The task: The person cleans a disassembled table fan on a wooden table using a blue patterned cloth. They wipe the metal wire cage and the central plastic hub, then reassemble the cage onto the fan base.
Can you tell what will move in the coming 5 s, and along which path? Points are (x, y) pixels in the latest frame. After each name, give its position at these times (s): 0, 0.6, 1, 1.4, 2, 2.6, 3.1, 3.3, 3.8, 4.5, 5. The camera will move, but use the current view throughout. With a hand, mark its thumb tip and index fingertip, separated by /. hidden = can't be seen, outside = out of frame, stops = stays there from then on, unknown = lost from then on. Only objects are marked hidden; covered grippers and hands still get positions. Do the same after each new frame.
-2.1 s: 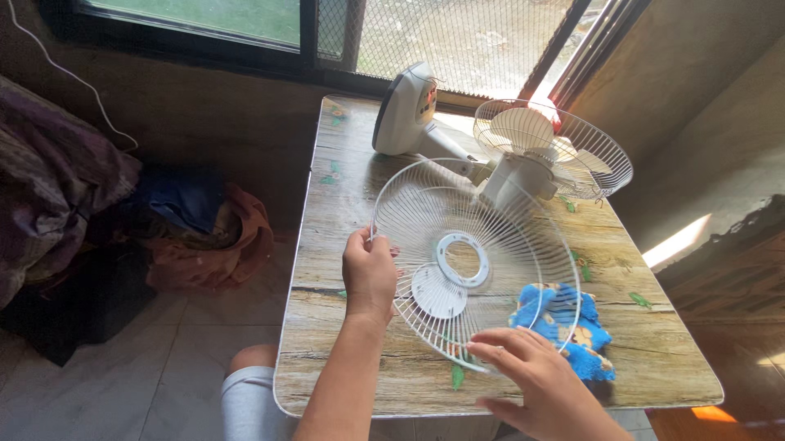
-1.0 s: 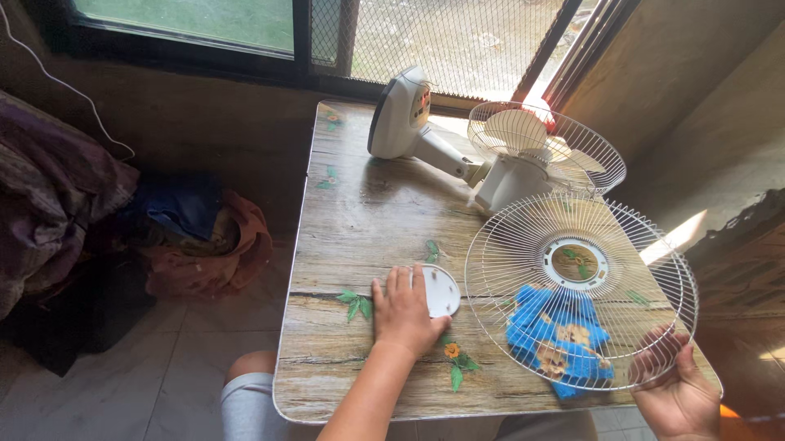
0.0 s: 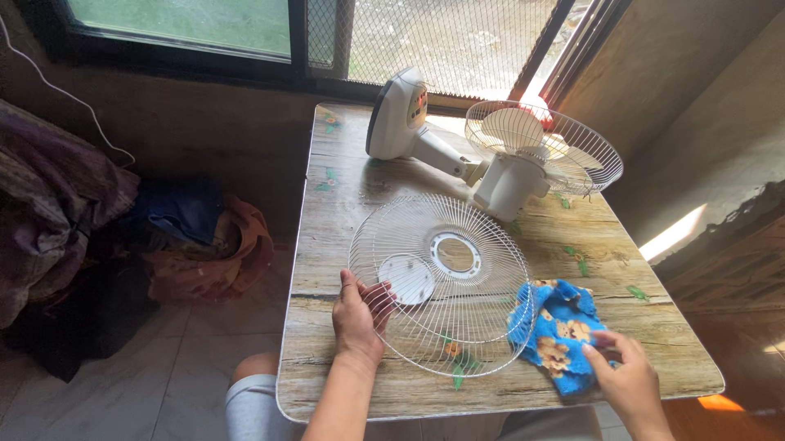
white wire fan cage: (443, 283) (436, 296) (437, 292) (437, 291) (435, 293) (436, 300) stops
blue patterned cloth: (559, 333) (561, 342) (600, 329) (539, 320) (528, 326) (531, 331) (495, 343) (507, 340) (505, 341) (503, 330) (493, 305)
left hand: (341, 273)/(363, 288) (339, 280)/(362, 296) (351, 277)/(368, 286) (381, 294)/(370, 288) stops
right hand: (588, 350)/(597, 336) (577, 306)/(585, 292) (661, 256)/(632, 250) (466, 308)/(459, 290) (520, 265)/(530, 254) (471, 305)/(474, 284) (480, 317)/(482, 282) (475, 286)/(478, 254) (481, 279)/(482, 273) (465, 268)/(462, 256) (508, 237)/(504, 234)

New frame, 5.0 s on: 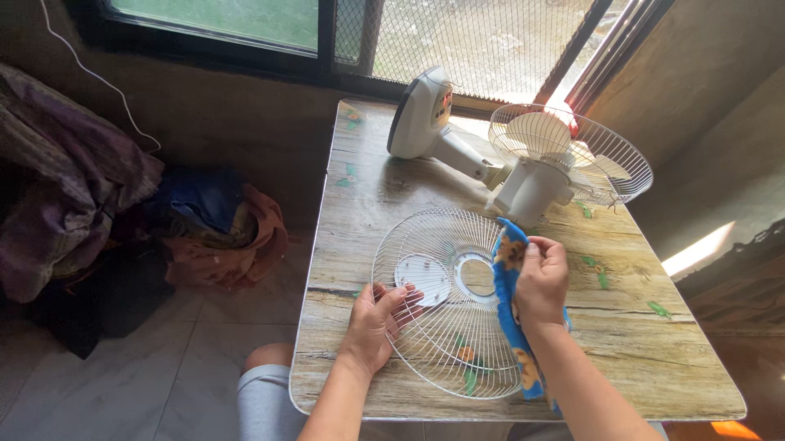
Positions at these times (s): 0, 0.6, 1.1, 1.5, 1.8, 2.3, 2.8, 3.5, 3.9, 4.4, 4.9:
blue patterned cloth: (515, 309) (546, 320) (517, 321) (548, 317) (549, 318) (540, 316) (548, 318) (546, 311) (532, 326) (526, 320) (542, 345)
right hand: (532, 240)/(528, 237) (478, 297)/(473, 288) (485, 259)/(476, 250) (469, 288)/(461, 275) (483, 283)/(476, 272) (484, 263)/(481, 250) (479, 312)/(470, 296) (462, 265)/(463, 258) (517, 240)/(520, 241) (483, 237)/(483, 233) (502, 273)/(501, 263)

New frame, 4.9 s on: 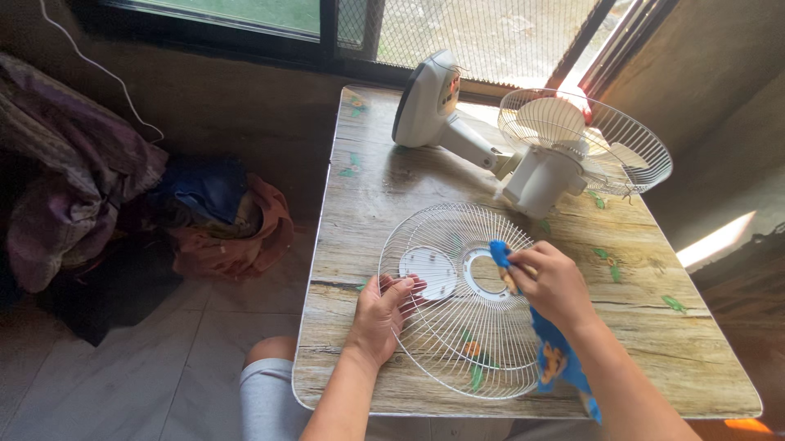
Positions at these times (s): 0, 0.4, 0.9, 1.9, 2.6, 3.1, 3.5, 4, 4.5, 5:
blue patterned cloth: (552, 343) (570, 376) (577, 374) (543, 378) (555, 381) (541, 376) (551, 388) (558, 393) (552, 344) (552, 341)
right hand: (511, 269)/(510, 259) (510, 317)/(510, 306) (505, 308)/(505, 302) (475, 293)/(475, 286) (509, 301)/(516, 299) (466, 285)/(472, 276) (493, 315)/(486, 311) (499, 314)/(492, 304) (461, 269)/(462, 262) (519, 245)/(522, 241)

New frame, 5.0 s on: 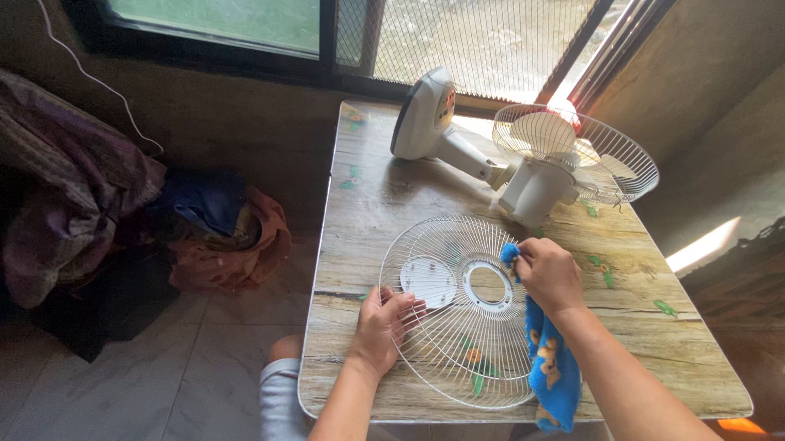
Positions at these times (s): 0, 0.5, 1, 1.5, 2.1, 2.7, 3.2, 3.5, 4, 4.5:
white wire fan cage: (470, 310) (472, 310) (472, 310) (475, 311) (475, 312) (471, 311) (472, 310) (473, 309) (476, 311) (495, 307)
blue patterned cloth: (549, 349) (536, 342) (542, 334) (567, 327) (624, 340) (553, 363) (551, 368) (538, 336) (540, 333) (555, 331)
left hand: (409, 294)/(399, 295) (410, 295)/(400, 296) (412, 294)/(400, 293) (411, 293)/(400, 293) (412, 294)/(400, 293) (409, 295)/(398, 293) (410, 295)/(399, 296) (413, 295)/(401, 295) (416, 293)/(411, 283) (444, 289)/(402, 279)
right hand: (516, 255)/(518, 250) (491, 242)/(499, 244) (490, 252)/(490, 245) (572, 289)/(579, 279) (699, 338)/(692, 338) (533, 310)/(525, 289) (519, 309)/(510, 295) (511, 278)/(504, 267) (496, 276)/(491, 264) (517, 274)/(513, 259)

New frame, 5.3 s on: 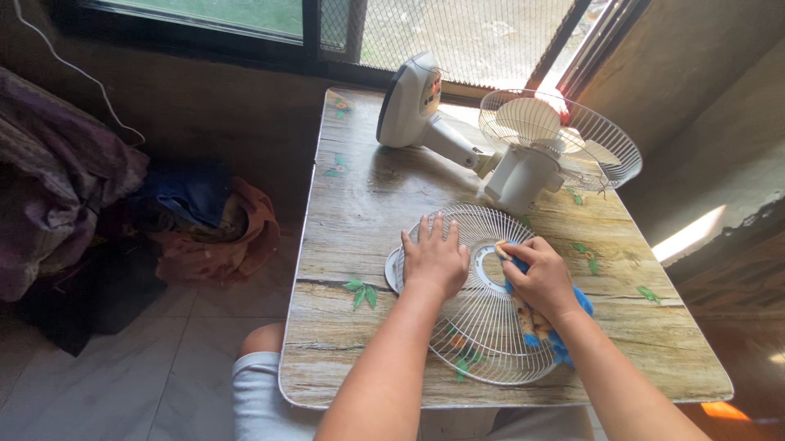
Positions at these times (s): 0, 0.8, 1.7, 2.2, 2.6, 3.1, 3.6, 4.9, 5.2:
blue patterned cloth: (540, 316) (533, 324) (530, 331) (529, 333) (526, 315) (532, 314) (549, 337) (535, 317) (535, 310)
right hand: (505, 262)/(502, 245) (491, 271)/(480, 259) (493, 280)/(481, 271) (489, 279)/(482, 270) (489, 255)/(481, 245) (509, 256)/(506, 247) (523, 280)/(525, 273) (514, 258)/(517, 254) (491, 262)/(487, 248)

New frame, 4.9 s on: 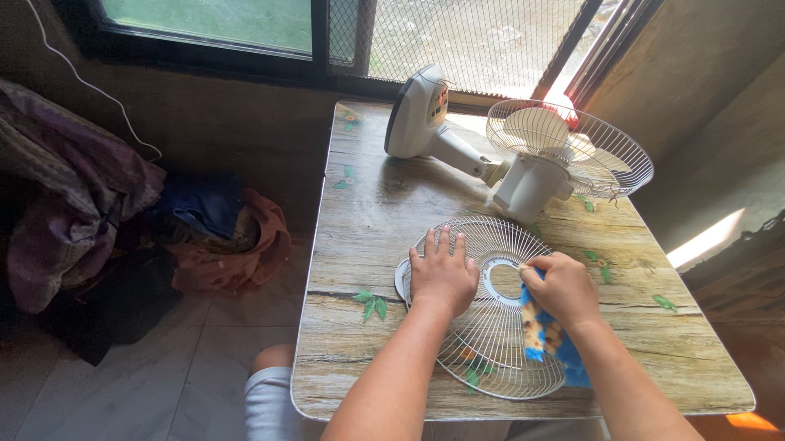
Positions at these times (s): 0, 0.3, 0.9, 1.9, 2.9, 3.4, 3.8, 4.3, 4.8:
blue patterned cloth: (546, 331) (546, 323) (533, 306) (524, 288) (558, 318) (544, 326) (540, 314) stops
right hand: (524, 270)/(527, 266) (501, 274)/(496, 260) (531, 255)/(534, 238) (508, 245)/(496, 232) (503, 295)/(490, 278) (532, 279)/(523, 269) (514, 264)/(503, 247) (537, 268)/(526, 249) (506, 270)/(495, 254)

